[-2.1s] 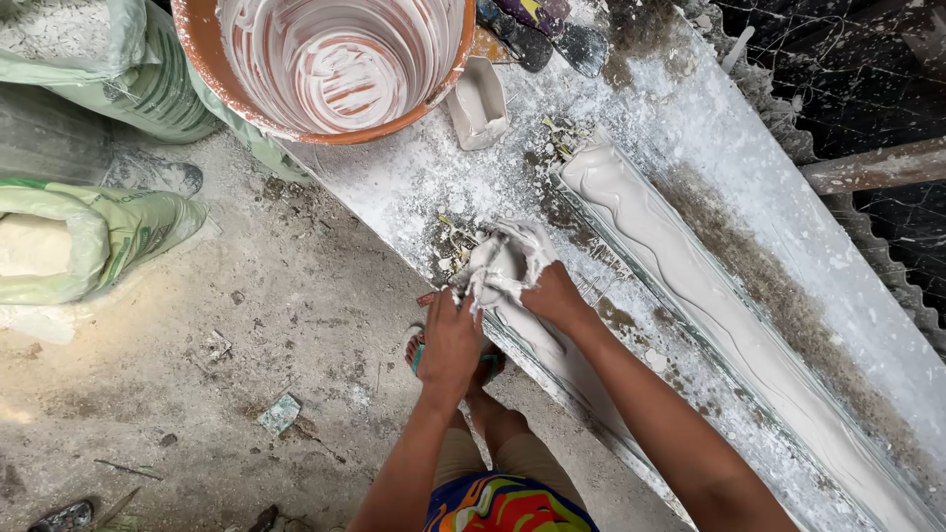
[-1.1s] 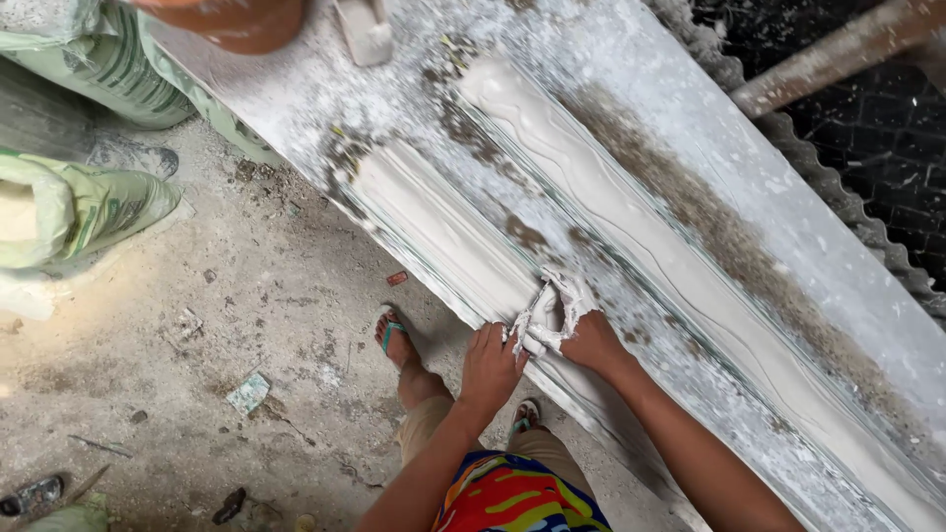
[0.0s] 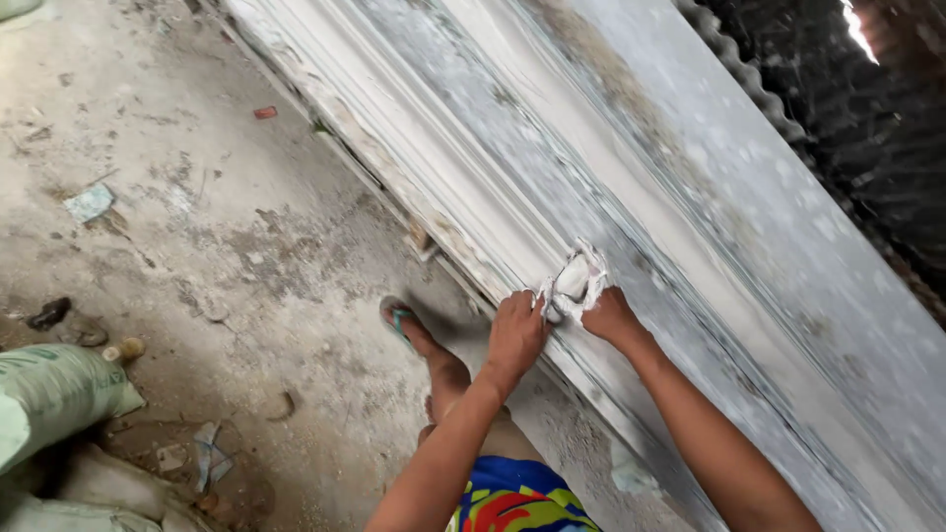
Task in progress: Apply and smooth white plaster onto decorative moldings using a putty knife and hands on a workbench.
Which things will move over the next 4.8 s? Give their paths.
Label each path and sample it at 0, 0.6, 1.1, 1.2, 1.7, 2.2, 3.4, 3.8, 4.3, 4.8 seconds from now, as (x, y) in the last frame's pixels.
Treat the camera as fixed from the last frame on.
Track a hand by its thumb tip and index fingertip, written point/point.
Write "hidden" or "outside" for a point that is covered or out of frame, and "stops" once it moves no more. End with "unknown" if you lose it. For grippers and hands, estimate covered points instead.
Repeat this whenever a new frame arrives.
blue plaster-coated profile scraper: (557, 282) (690, 419) outside outside outside outside outside outside (647, 488) (451, 420)
left hand: (543, 323)/(542, 299) (683, 464)/(678, 440) outside outside outside outside outside outside outside/(644, 511) (469, 468)/(459, 450)
right hand: (554, 291)/(570, 250) (689, 440)/(698, 401) outside/(821, 518) outside outside outside outside outside (671, 426)/(670, 407) (519, 268)/(518, 263)

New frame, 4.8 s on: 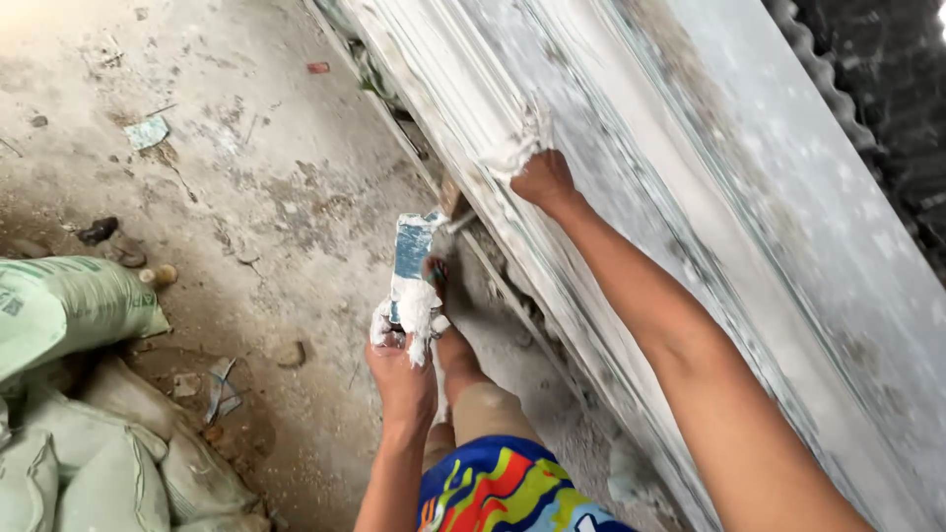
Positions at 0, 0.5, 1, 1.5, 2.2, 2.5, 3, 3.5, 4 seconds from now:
blue plaster-coated profile scraper: (411, 260) (332, 5) outside outside outside outside outside outside outside
left hand: (422, 313)/(415, 294) (339, 65)/(334, 50) outside outside outside outside outside outside outside
right hand: (516, 169)/(516, 167) (480, 93)/(481, 87) outside outside outside outside outside outside outside

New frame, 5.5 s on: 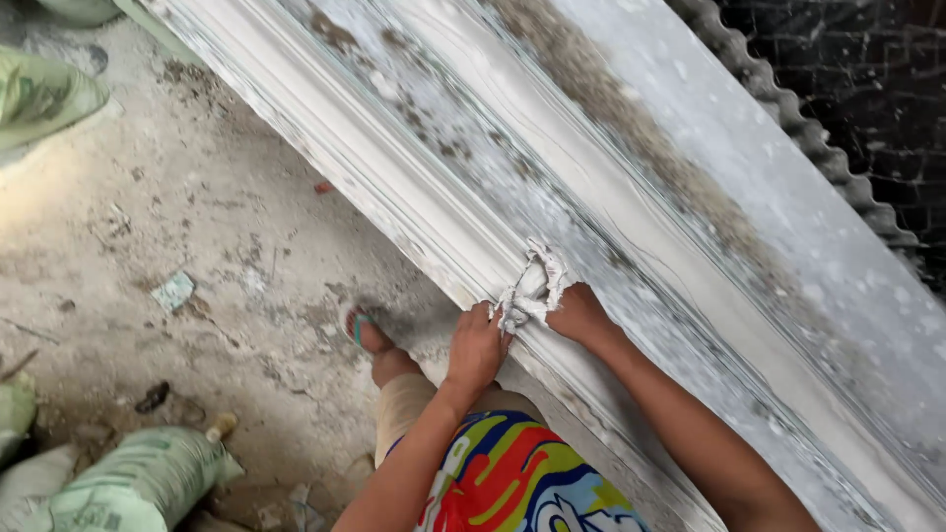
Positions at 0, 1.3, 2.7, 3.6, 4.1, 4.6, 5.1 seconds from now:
blue plaster-coated profile scraper: (519, 284) outside outside outside outside outside outside
left hand: (508, 335)/(500, 307) outside outside outside outside outside outside
right hand: (533, 305)/(541, 301) outside outside outside outside outside (769, 481)/(760, 458)

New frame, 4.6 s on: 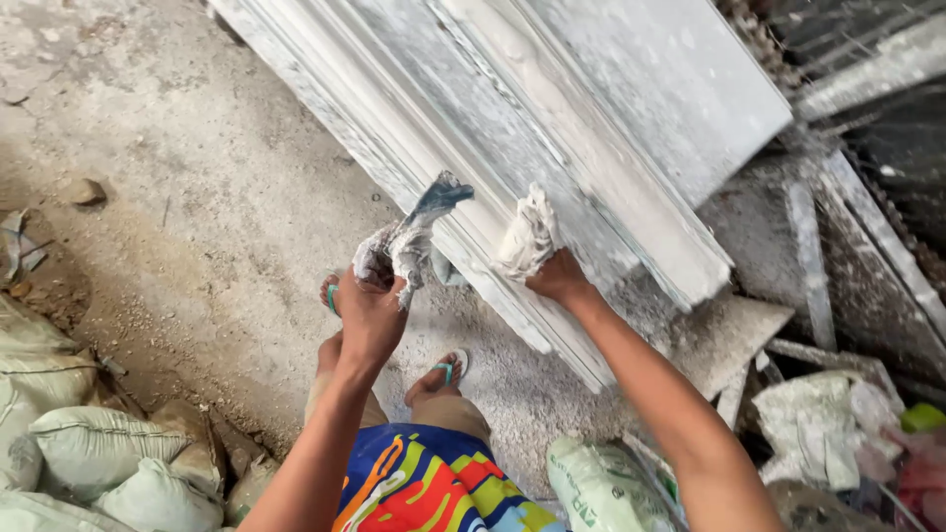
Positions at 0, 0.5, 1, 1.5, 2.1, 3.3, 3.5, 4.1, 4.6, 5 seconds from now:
blue plaster-coated profile scraper: (430, 211) (274, 45) outside outside outside outside outside outside outside outside
left hand: (410, 261)/(404, 236) (244, 96)/(243, 72) outside outside outside outside outside outside outside outside
right hand: (509, 269)/(516, 225) (373, 78)/(374, 56) outside outside outside outside outside outside outside outside

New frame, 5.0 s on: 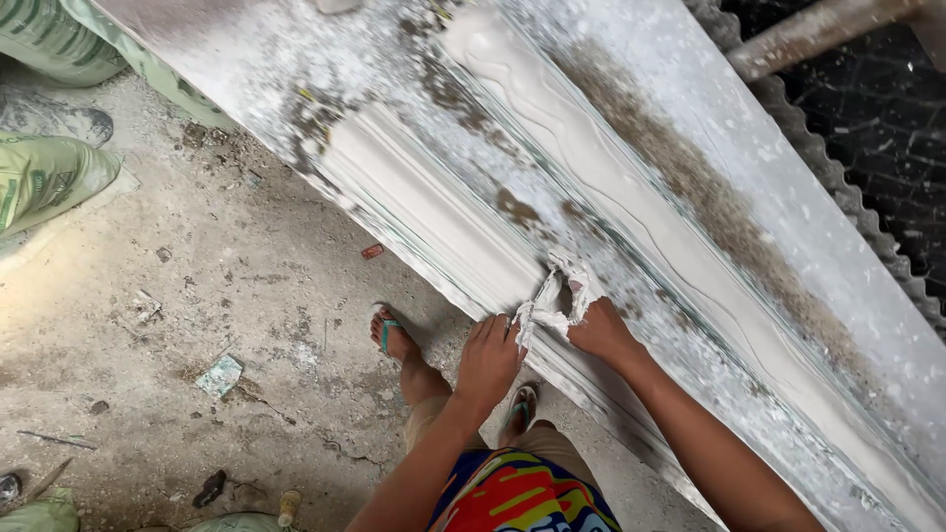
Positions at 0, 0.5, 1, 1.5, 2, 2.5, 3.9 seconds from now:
blue plaster-coated profile scraper: (538, 294) (643, 408) (752, 493) outside outside outside outside
left hand: (523, 350)/(516, 325) (633, 462)/(630, 438) outside/(745, 521) outside outside outside outside
right hand: (562, 319)/(570, 294) (652, 422)/(654, 406) (751, 498)/(755, 466) outside outside outside outside

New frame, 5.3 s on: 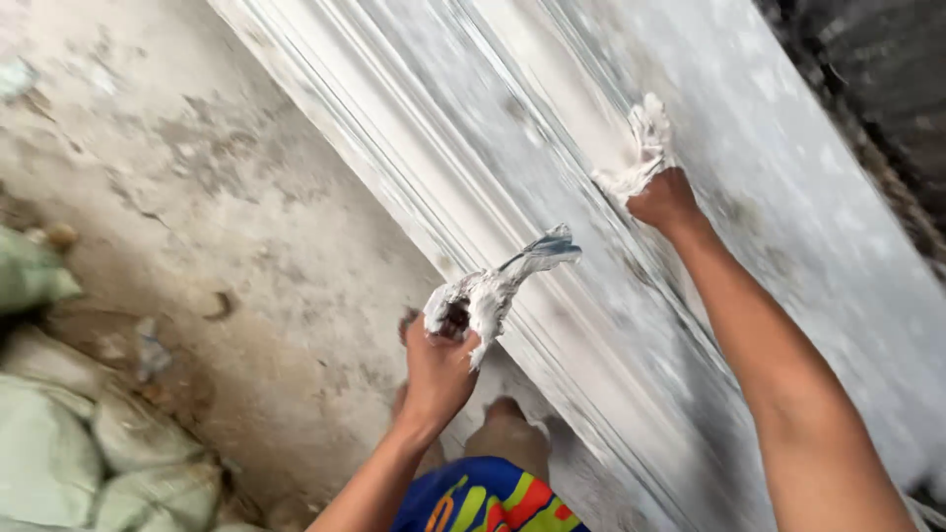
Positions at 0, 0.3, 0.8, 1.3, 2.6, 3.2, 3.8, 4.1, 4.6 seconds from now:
blue plaster-coated profile scraper: (529, 262) (386, 136) outside outside outside outside outside outside outside
left hand: (486, 321)/(484, 291) (340, 208)/(335, 179) outside outside outside outside outside outside outside
right hand: (612, 175)/(638, 126) (529, 86)/(548, 53) outside outside outside outside outside outside outside

